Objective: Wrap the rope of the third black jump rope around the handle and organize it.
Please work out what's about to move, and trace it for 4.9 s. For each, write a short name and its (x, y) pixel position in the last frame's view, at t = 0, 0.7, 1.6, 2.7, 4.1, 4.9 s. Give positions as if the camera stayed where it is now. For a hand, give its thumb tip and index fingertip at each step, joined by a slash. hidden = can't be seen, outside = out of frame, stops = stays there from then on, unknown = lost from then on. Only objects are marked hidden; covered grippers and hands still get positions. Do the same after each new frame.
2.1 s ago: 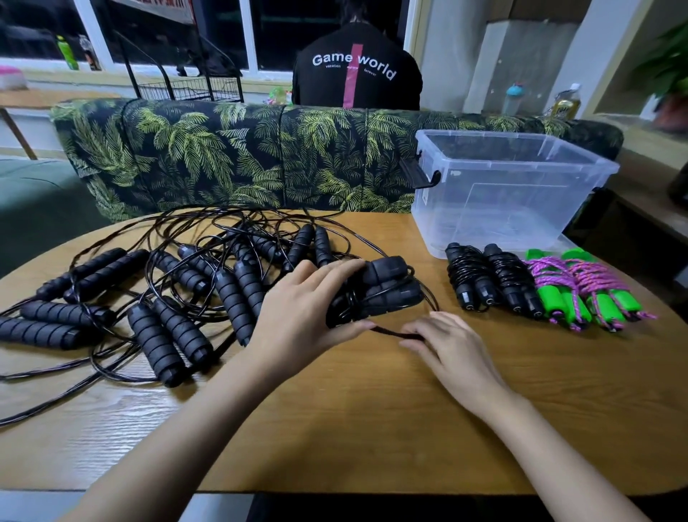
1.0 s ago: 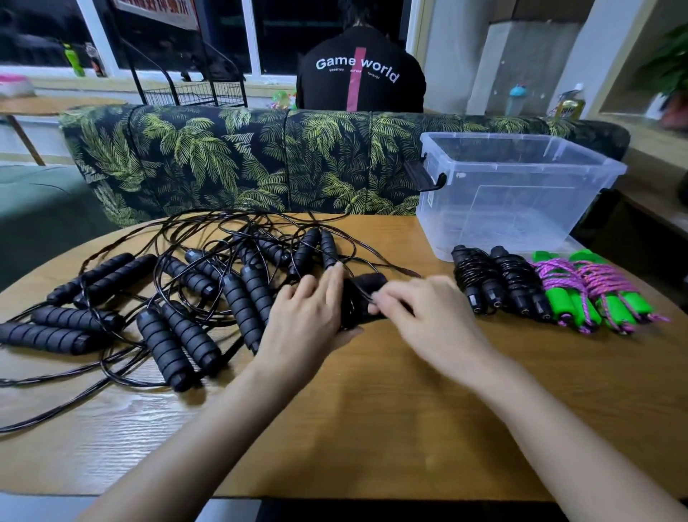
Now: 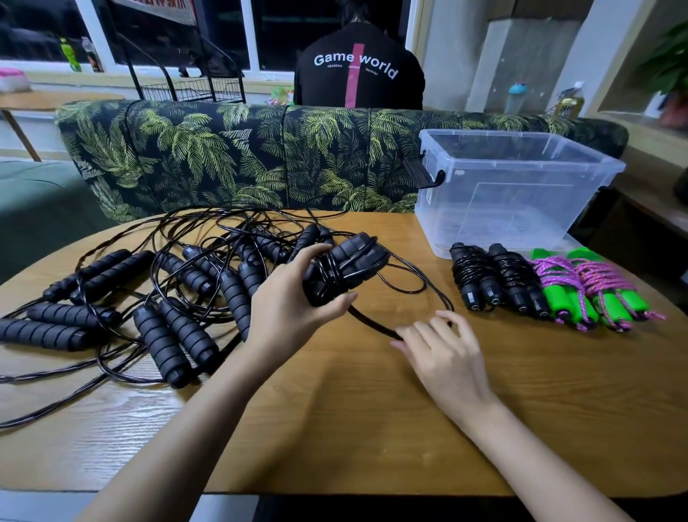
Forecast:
black jump rope with foam handles: (331, 273) (307, 268) (347, 289) (362, 328) (383, 268) (391, 280)
left hand: (355, 292)/(332, 243) (324, 293)/(305, 241) (364, 329)/(326, 273) (394, 321)/(372, 316) (383, 277)/(372, 270) (382, 278)/(368, 256)
right hand: (396, 329)/(404, 328) (419, 302)/(427, 325) (394, 299)/(379, 318) (374, 346)/(364, 296) (371, 291)/(388, 243) (377, 291)/(402, 250)

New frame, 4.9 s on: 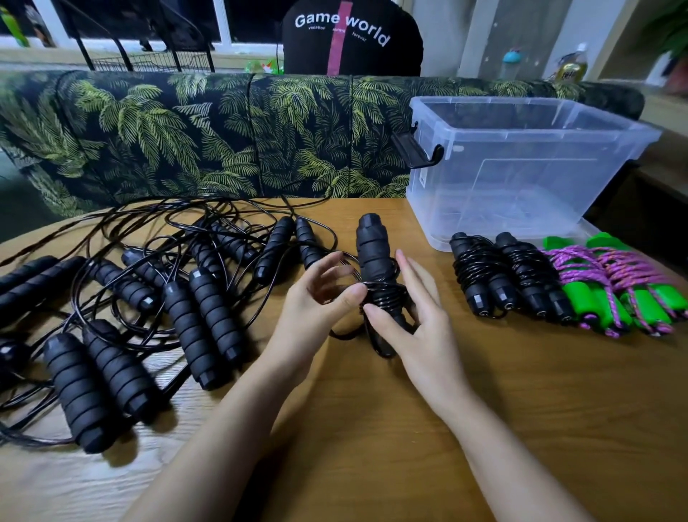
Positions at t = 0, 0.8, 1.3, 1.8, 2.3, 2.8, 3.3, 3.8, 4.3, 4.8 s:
black jump rope with foam handles: (382, 288) (363, 290) (369, 286) (380, 284) (381, 286) (364, 281) (367, 287) (370, 287) (386, 288) (372, 292)
left hand: (369, 287)/(351, 256) (357, 283)/(337, 266) (359, 283)/(339, 259) (371, 296)/(354, 256) (359, 289)/(349, 258) (355, 285)/(354, 260) (357, 288)/(346, 263) (361, 288)/(344, 263) (372, 295)/(366, 268) (369, 288)/(368, 269)
right hand: (363, 306)/(394, 249) (379, 295)/(383, 252) (384, 293)/(390, 248) (349, 323)/(393, 253) (363, 314)/(392, 267) (370, 304)/(381, 260) (372, 304)/(389, 251) (384, 295)/(388, 252) (357, 321)/(394, 258) (361, 318)/(382, 258)

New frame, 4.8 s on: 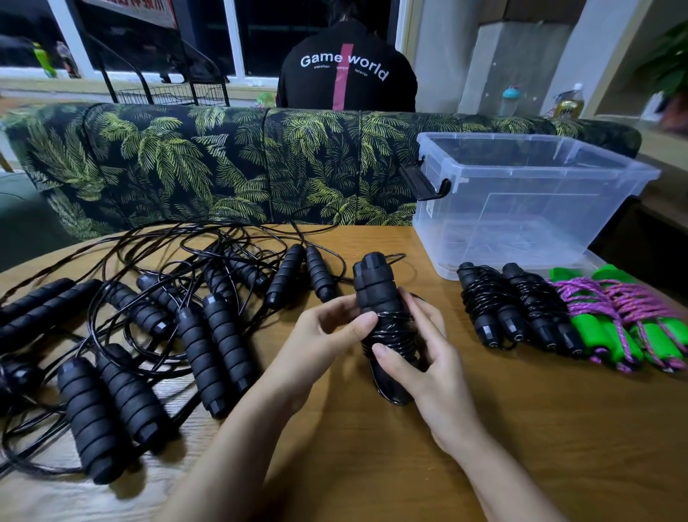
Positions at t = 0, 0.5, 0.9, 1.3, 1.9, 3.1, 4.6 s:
black jump rope with foam handles: (385, 323) (379, 316) (375, 322) (390, 318) (390, 320) (375, 323) (402, 321)
left hand: (382, 319)/(380, 299) (362, 306)/(352, 295) (368, 310)/(344, 303) (387, 326)/(363, 306) (373, 313)/(356, 294) (369, 319)/(352, 293) (382, 328)/(375, 303)
right hand: (374, 350)/(394, 290) (396, 329)/(403, 285) (374, 341)/(390, 288) (357, 361)/(412, 288) (375, 344)/(404, 285) (378, 340)/(395, 283) (373, 348)/(427, 282)

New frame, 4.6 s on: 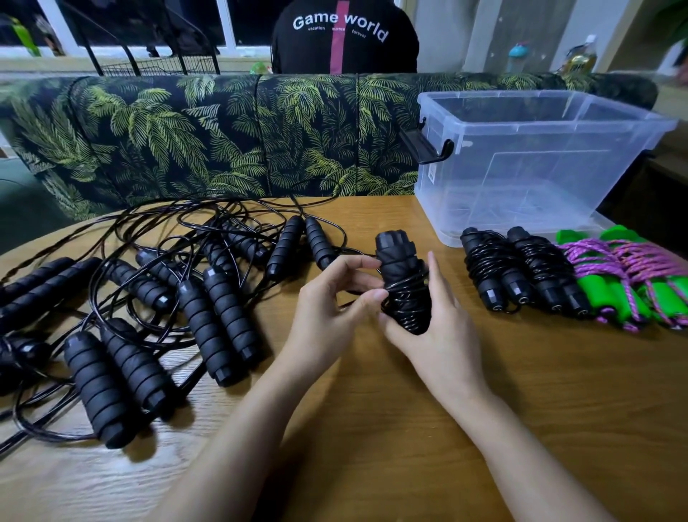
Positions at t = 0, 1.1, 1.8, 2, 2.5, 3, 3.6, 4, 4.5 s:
black jump rope with foam handles: (404, 285) (384, 286) (390, 289) (384, 289) (390, 292) (400, 288) (392, 294) (383, 298) (387, 289)
left hand: (384, 293)/(376, 268) (382, 282)/(358, 262) (379, 281)/(356, 264) (372, 278)/(348, 264) (369, 281)/(363, 257) (384, 291)/(383, 260) (368, 285)/(363, 250) (364, 286)/(372, 265) (376, 286)/(367, 263)
right hand: (375, 314)/(429, 246) (367, 316)/(396, 250) (370, 315)/(401, 251) (361, 318)/(398, 252) (363, 322)/(410, 243) (376, 327)/(420, 250) (367, 325)/(394, 255) (368, 323)/(384, 261) (366, 323)/(398, 250)

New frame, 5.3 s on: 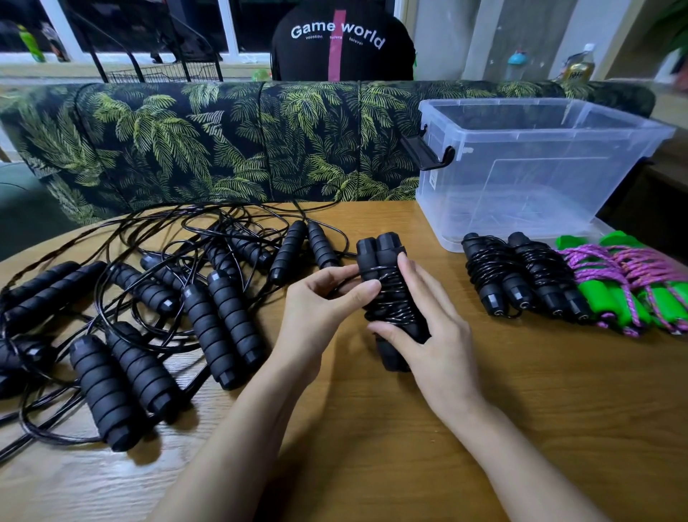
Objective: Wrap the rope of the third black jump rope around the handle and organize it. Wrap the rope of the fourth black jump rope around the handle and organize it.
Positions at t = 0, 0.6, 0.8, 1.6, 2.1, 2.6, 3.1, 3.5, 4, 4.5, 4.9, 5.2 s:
black jump rope with foam handles: (390, 297) (391, 301) (390, 302) (389, 297) (367, 312) (385, 302) (437, 252) (446, 270) stops
black jump rope with foam handles: (304, 250) (304, 250) (304, 250) (304, 250) (304, 250) (304, 250) (304, 250) (304, 250) (308, 239) (322, 252) (325, 386) (310, 409)
left hand: (376, 288)/(365, 268) (371, 275)/(367, 262) (366, 276)/(373, 272) (375, 268)/(352, 286) (336, 246)/(328, 281) (345, 260)/(362, 275) (362, 291)/(352, 272) (364, 295)/(350, 261) (308, 268)/(300, 234) (299, 268)/(303, 249) (295, 377)/(296, 338) (337, 388)/(303, 341)
right hand: (369, 324)/(402, 253) (375, 316)/(399, 259) (381, 317)/(397, 259) (376, 329)/(387, 266) (365, 340)/(367, 277) (369, 328)/(391, 260) (418, 272)/(445, 214) (407, 260)/(443, 219) (329, 272)/(335, 229) (342, 308)/(344, 269) (310, 433)/(329, 378) (358, 405)/(346, 386)

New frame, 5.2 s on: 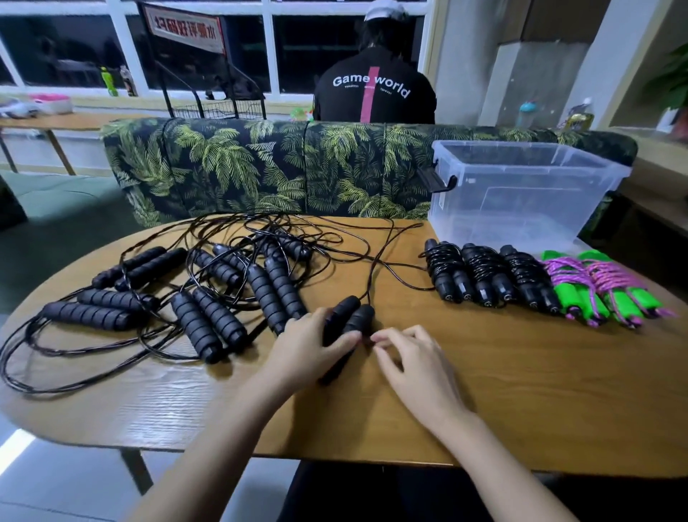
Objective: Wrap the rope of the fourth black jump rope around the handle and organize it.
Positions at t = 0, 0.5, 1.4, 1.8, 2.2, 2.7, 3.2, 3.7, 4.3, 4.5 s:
black jump rope with foam handles: (344, 334) (364, 346) (368, 339) (376, 327) (380, 305) (377, 302) (371, 305) (377, 308) (393, 324) (375, 297)
left hand: (360, 333)/(335, 307) (350, 379)/(362, 335) (353, 367)/(354, 346) (361, 355)/(363, 333) (368, 332)/(369, 311) (376, 310)/(370, 314) (370, 327)/(368, 287) (373, 331)/(368, 291) (369, 382)/(373, 264) (357, 354)/(344, 262)
right hand: (375, 344)/(367, 333) (417, 355)/(416, 348) (440, 352)/(442, 344) (464, 347)/(479, 358) (457, 339)/(466, 354) (350, 361)/(363, 377) (405, 346)/(413, 359) (447, 335)/(459, 348) (398, 260)/(410, 288) (372, 291)/(371, 308)

